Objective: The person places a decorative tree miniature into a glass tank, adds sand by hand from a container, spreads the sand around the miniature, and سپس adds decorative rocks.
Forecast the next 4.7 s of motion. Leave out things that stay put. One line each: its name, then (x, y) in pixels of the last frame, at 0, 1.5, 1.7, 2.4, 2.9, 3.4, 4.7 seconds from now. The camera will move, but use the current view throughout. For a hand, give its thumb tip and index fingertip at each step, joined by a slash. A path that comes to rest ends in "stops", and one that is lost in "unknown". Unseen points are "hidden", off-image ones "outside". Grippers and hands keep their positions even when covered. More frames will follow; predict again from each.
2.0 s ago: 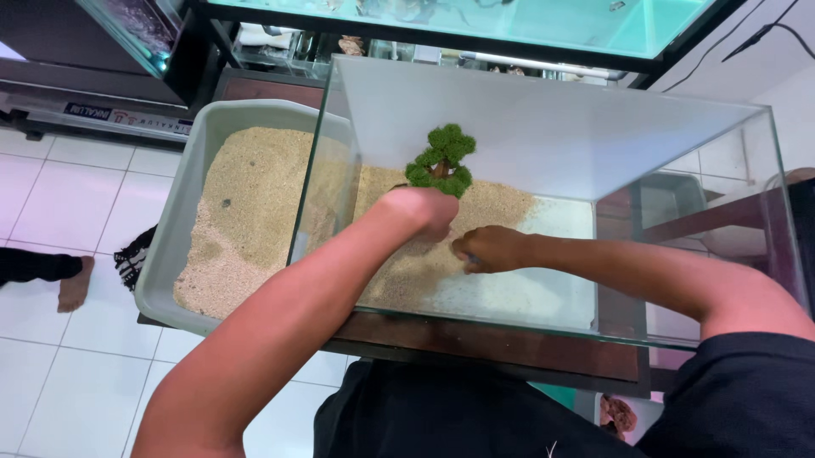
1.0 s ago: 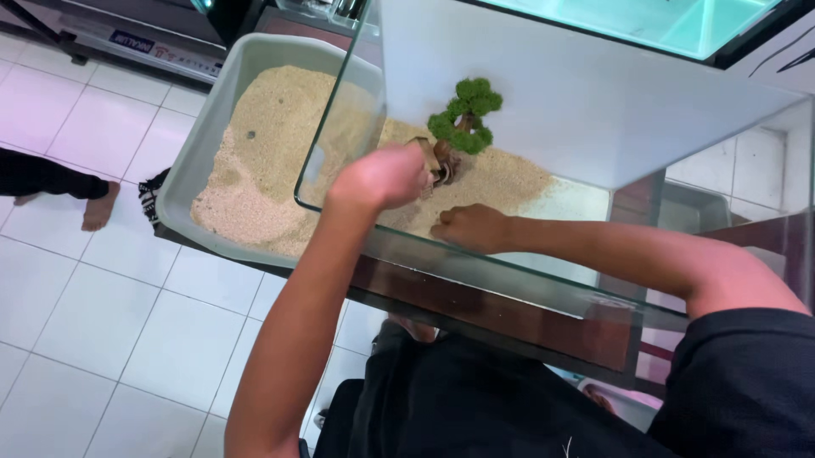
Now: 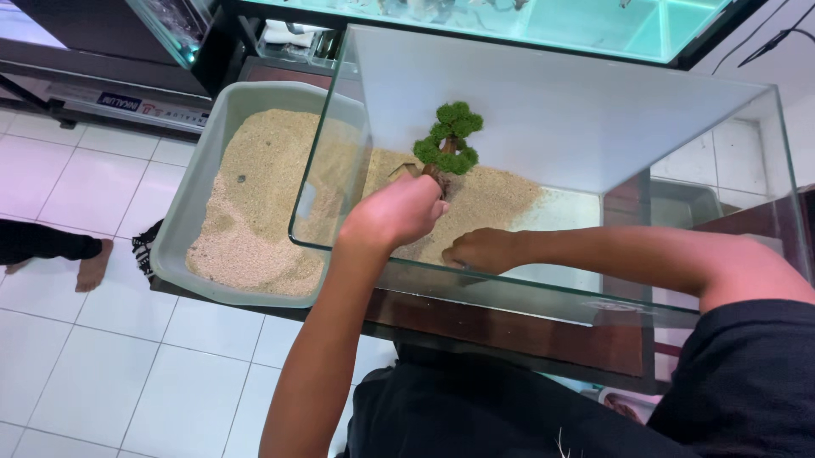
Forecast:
cut plastic bottle scoop with blue cap: (452, 261) (465, 246) (467, 239) (474, 227) (462, 223) (441, 240) (157, 128)
left hand: (442, 207)/(427, 220) (439, 209)/(426, 217) (440, 209)/(427, 217) (442, 210)/(427, 221) (444, 206)/(426, 220) (444, 212)/(433, 215) (100, 101)/(171, 91)
right hand: (462, 268)/(461, 266) (468, 261)/(471, 250) (469, 255)/(474, 244) (479, 236)/(483, 225) (468, 237)/(461, 212) (448, 253)/(444, 243) (183, 127)/(137, 100)

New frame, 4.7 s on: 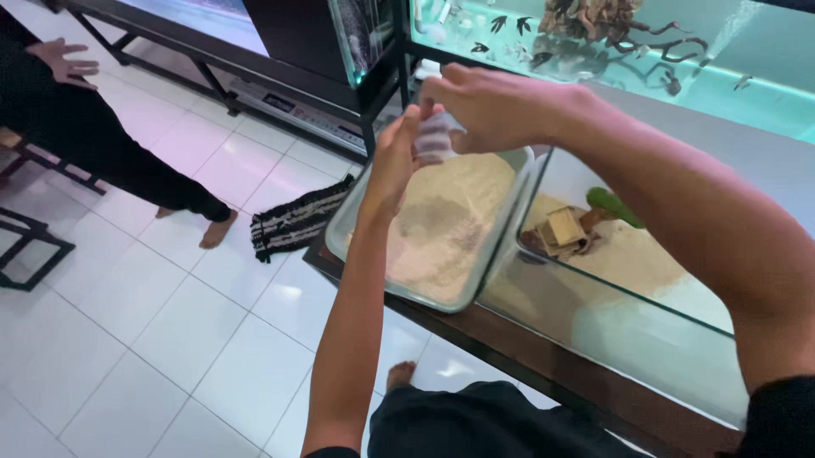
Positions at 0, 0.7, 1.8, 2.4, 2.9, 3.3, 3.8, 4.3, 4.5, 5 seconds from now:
cut plastic bottle scoop with blue cap: (433, 135) (400, 189) (400, 226) (411, 181) (422, 132) (473, 117) (647, 146) (704, 206) (686, 239) (608, 264)
left hand: (415, 107)/(444, 109) (370, 200)/(377, 197) (368, 200)/(374, 196) (351, 142)/(387, 147) (394, 101)/(436, 99) (450, 89)/(489, 83) (611, 99)/(654, 94) (652, 144)/(686, 155) (686, 182)/(676, 216) (658, 246)/(626, 259)
right hand: (457, 137)/(429, 111) (410, 198)/(410, 182) (408, 225)/(415, 226) (430, 183)/(422, 187) (444, 131)/(435, 150) (506, 117)/(492, 140) (695, 136)/(682, 174) (739, 200)/(727, 227) (707, 228)/(705, 250) (607, 270)/(616, 271)

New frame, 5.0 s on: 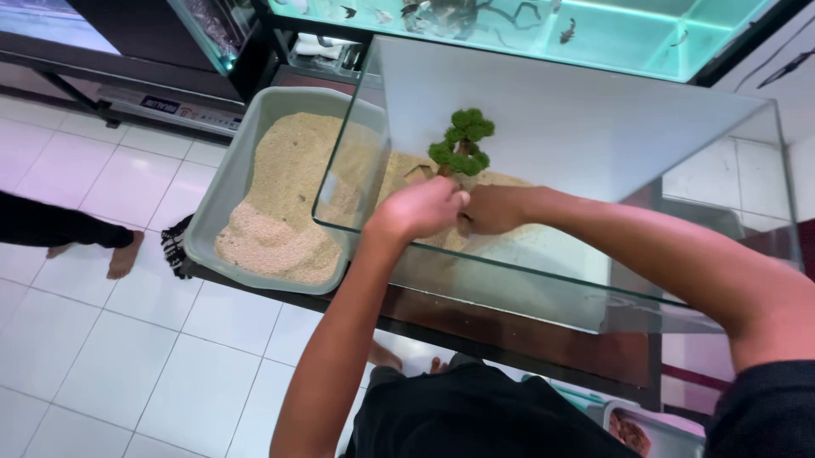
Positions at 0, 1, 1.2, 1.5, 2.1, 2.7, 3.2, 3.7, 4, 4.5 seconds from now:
cut plastic bottle scoop with blue cap: (461, 221) (475, 227) (481, 230) (487, 229) (491, 224) (486, 224) hidden hidden hidden (471, 243)
left hand: (464, 202)/(452, 218) (461, 211)/(463, 217) (466, 217)/(468, 217) (472, 221)/(474, 221) (474, 227)/(470, 229) (470, 222)/(469, 227) (470, 221)/(472, 229) (474, 222)/(469, 223) (474, 223)/(469, 225) (476, 223)/(463, 229)
right hand: (457, 228)/(472, 226) (479, 227)/(502, 237) (477, 230)/(502, 241) (488, 225)/(508, 235) (492, 219)/(511, 228) (482, 220)/(502, 233) (483, 214)/(501, 226) (475, 214)/(494, 229) (469, 216)/(488, 229) (465, 233)/(479, 240)

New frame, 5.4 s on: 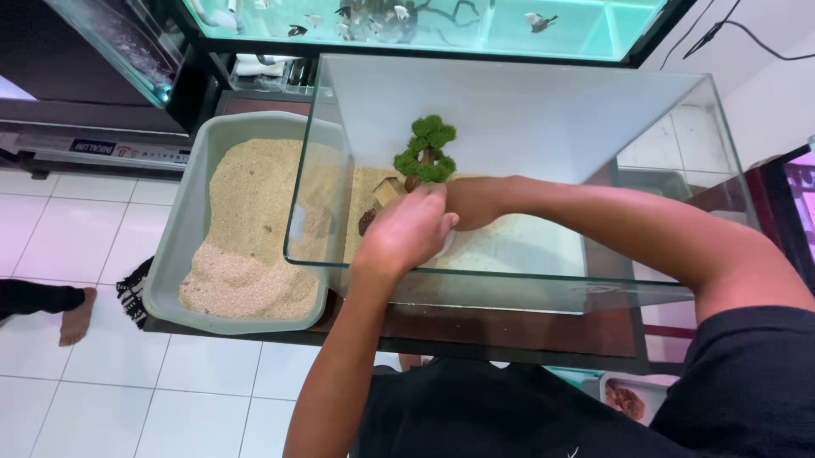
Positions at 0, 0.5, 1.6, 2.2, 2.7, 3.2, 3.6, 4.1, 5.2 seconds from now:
cut plastic bottle scoop with blue cap: (447, 237) (444, 200) (226, 207) (232, 246) (241, 265) (220, 259) (132, 245) (82, 178) (449, 212)
left hand: (455, 222)/(442, 203) (462, 183)/(430, 158) (141, 132)/(245, 150) (181, 249)/(200, 254) (180, 265)/(193, 252) (160, 258)/(177, 245) (64, 223)/(123, 199) (125, 116)/(146, 101) (413, 199)/(421, 206)
right hand: (438, 226)/(444, 229) (436, 188)/(444, 198) (220, 233)/(217, 162) (238, 260)/(237, 225) (247, 277)/(254, 263) (233, 253)/(238, 258) (142, 231)/(144, 218) (87, 179)/(118, 140) (471, 235)/(476, 222)

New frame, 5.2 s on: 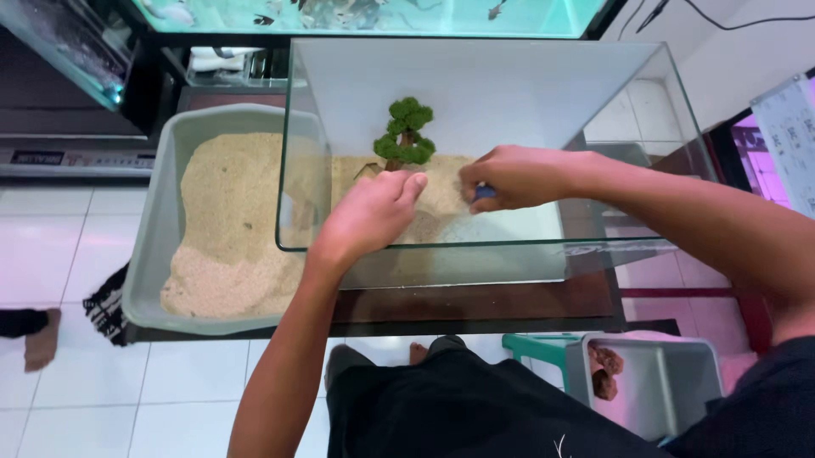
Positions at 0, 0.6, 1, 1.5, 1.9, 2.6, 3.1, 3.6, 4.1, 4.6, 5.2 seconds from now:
cut plastic bottle scoop with blue cap: (452, 193) (424, 229) (424, 232) (426, 230) (430, 218) (438, 210) (454, 199) (460, 192) (446, 206) (433, 222) (417, 203)
left hand: (425, 181)/(428, 189) (389, 187)/(412, 162) (391, 183)/(413, 161) (393, 180)/(415, 168) (395, 185)/(421, 165) (402, 188)/(429, 171) (403, 193)/(431, 174) (406, 193)/(430, 175) (410, 188)/(426, 170) (411, 192)/(428, 169) (433, 224)/(404, 158)
right hand: (476, 214)/(478, 201) (435, 240)/(438, 233) (435, 241)/(436, 233) (440, 242)/(437, 233) (441, 230)/(441, 221) (455, 218)/(456, 210) (463, 204)/(469, 196) (464, 195)/(471, 189) (454, 209)/(461, 202) (429, 211)/(430, 210) (418, 183)/(426, 171)

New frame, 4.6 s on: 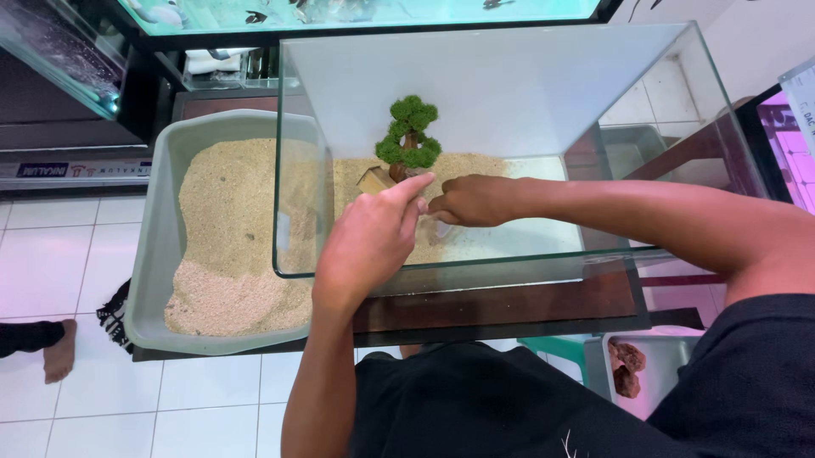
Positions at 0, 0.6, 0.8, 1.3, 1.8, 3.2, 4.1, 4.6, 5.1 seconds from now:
cut plastic bottle scoop with blue cap: (441, 225) (423, 212) (416, 213) (393, 204) (386, 190) (386, 184) stops
left hand: (416, 203)/(433, 175) (441, 237)/(407, 164) (428, 239)/(411, 197) (417, 224)/(396, 196) (416, 202)/(387, 187) (413, 192)/(385, 176) stops
right hand: (436, 214)/(437, 213) (423, 189)/(431, 176) (424, 176)/(413, 180) (433, 268)/(405, 249) (438, 256)/(420, 219) (433, 256)/(409, 225) (423, 279)/(398, 244) (423, 282)/(392, 258) (396, 281)/(367, 278)

